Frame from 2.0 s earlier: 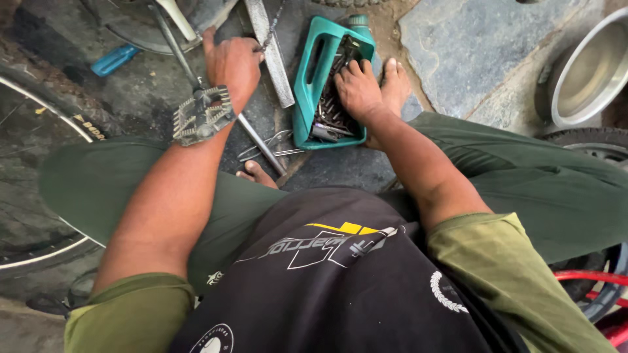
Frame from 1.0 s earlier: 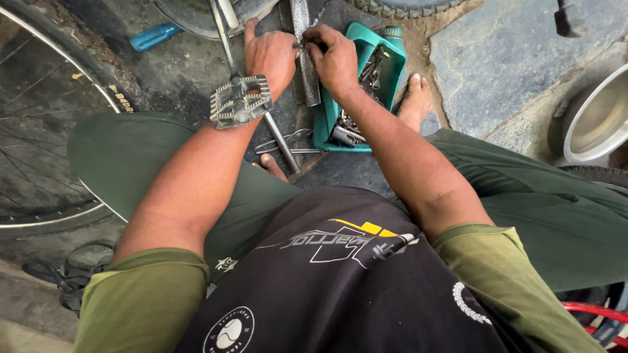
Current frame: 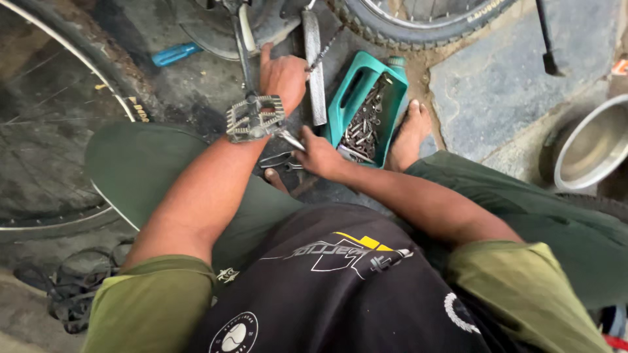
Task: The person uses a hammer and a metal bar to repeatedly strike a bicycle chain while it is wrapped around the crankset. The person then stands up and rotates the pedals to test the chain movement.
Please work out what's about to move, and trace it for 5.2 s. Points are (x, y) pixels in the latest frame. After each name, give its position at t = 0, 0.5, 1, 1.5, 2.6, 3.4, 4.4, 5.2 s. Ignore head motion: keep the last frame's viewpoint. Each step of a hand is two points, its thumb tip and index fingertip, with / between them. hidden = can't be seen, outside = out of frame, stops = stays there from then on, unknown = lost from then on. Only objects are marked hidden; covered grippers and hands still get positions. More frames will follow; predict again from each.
steel hammer with metal handle: (291, 139) (336, 82) (364, 94) (433, 113) (410, 105) stops
left hand: (306, 71)/(305, 75) (306, 73)/(303, 78) (306, 73)/(302, 77) (309, 73)/(304, 68) (306, 67)/(302, 66) (309, 65)/(307, 62) (313, 81)/(308, 53) (300, 74)/(299, 69)
right hand: (298, 153)/(303, 138) (336, 95)/(344, 87) (357, 93)/(364, 98) (421, 101)/(426, 113) (319, 61)/(312, 53) (320, 66)/(315, 54) (335, 79)/(329, 61) (326, 73)/(325, 63)

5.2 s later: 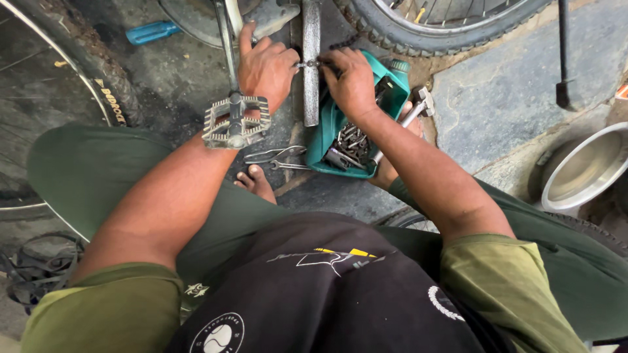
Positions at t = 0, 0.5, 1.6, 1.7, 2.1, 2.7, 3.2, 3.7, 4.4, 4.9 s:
steel hammer with metal handle: (407, 119) (407, 119) (427, 124) (433, 121) (348, 108) (328, 87) (335, 88) (343, 89) (289, 153) (267, 150)
right hand: (324, 68)/(324, 57) (312, 69)/(312, 57) (412, 101)/(438, 103) (425, 102)/(441, 106) (335, 99)/(349, 98) (329, 99)/(339, 90) (336, 100)/(347, 87) (340, 94)/(352, 91) (269, 127)/(270, 123) (372, 124)/(376, 123)

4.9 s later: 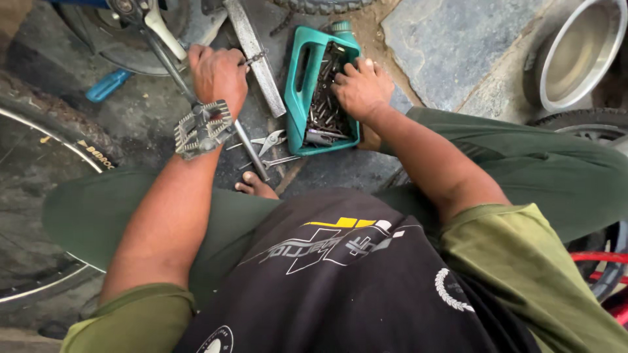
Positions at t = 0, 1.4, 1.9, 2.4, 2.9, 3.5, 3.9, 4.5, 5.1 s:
steel hammer with metal handle: (245, 145) (245, 145) (245, 145) (245, 145) (245, 145) (245, 145) (267, 150) (291, 81) (292, 75)
right hand: (343, 93)/(346, 91) (342, 91)/(344, 85) (316, 61)/(320, 56) (266, 61)/(264, 54) (267, 62)/(263, 53) (255, 133)/(252, 122) (233, 128)/(232, 118) (293, 86)/(298, 70) (293, 88)/(300, 80)

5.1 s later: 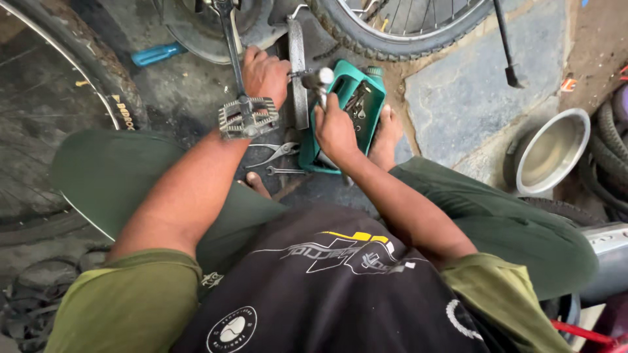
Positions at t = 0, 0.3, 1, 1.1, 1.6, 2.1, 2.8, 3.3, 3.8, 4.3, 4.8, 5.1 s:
steel hammer with metal handle: (324, 98) (295, 147) (282, 147) stops
right hand: (316, 110)/(324, 104) (280, 149)/(282, 140) (359, 125)/(358, 123) (353, 126)/(353, 125) (346, 124)/(346, 123) (344, 123)/(344, 117) (354, 140)/(354, 128) (351, 127)/(351, 127) (355, 119)/(361, 120) (354, 146)/(354, 130) (328, 151)/(331, 136) (336, 140)/(343, 119)

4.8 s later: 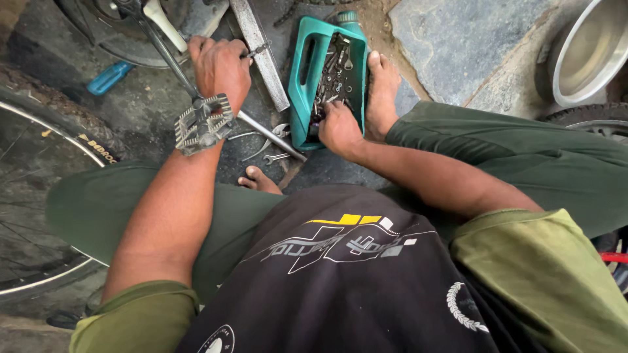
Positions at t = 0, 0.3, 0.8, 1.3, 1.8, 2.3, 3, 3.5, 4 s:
right hand: (325, 121)/(325, 104) (330, 107)/(331, 82) (337, 92)/(335, 75) (338, 88)/(332, 78) (357, 54)/(348, 63) (272, 50)/(269, 42) (269, 51)/(265, 43) (286, 56)/(285, 37) (252, 128)/(252, 113)

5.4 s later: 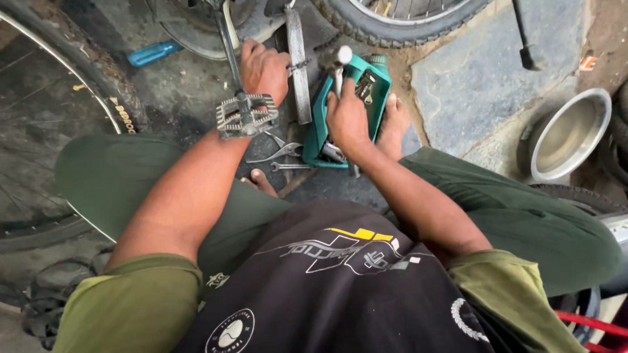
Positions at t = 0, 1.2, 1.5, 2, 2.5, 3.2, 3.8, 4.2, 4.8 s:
steel hammer with metal handle: (341, 86) (262, 161) stops
silver pliers: (279, 151) (279, 151) (275, 150) (293, 143) (335, 103) (322, 79) (322, 87) (350, 82) (310, 143)
left hand: (290, 70)/(289, 64) (291, 62)/(290, 53) (292, 63)/(286, 56) (295, 60)/(290, 53) (299, 62)/(296, 56) (302, 67)/(300, 59) (305, 69)/(301, 63) (302, 69)/(299, 66) (294, 71)/(291, 61)
right hand: (331, 93)/(342, 89) (276, 154)/(276, 138) (291, 155)/(290, 144) (303, 164)/(296, 152) (325, 124)/(333, 120) (328, 101)/(329, 77) (312, 101)/(313, 109) (352, 105)/(360, 102) (317, 159)/(319, 151)

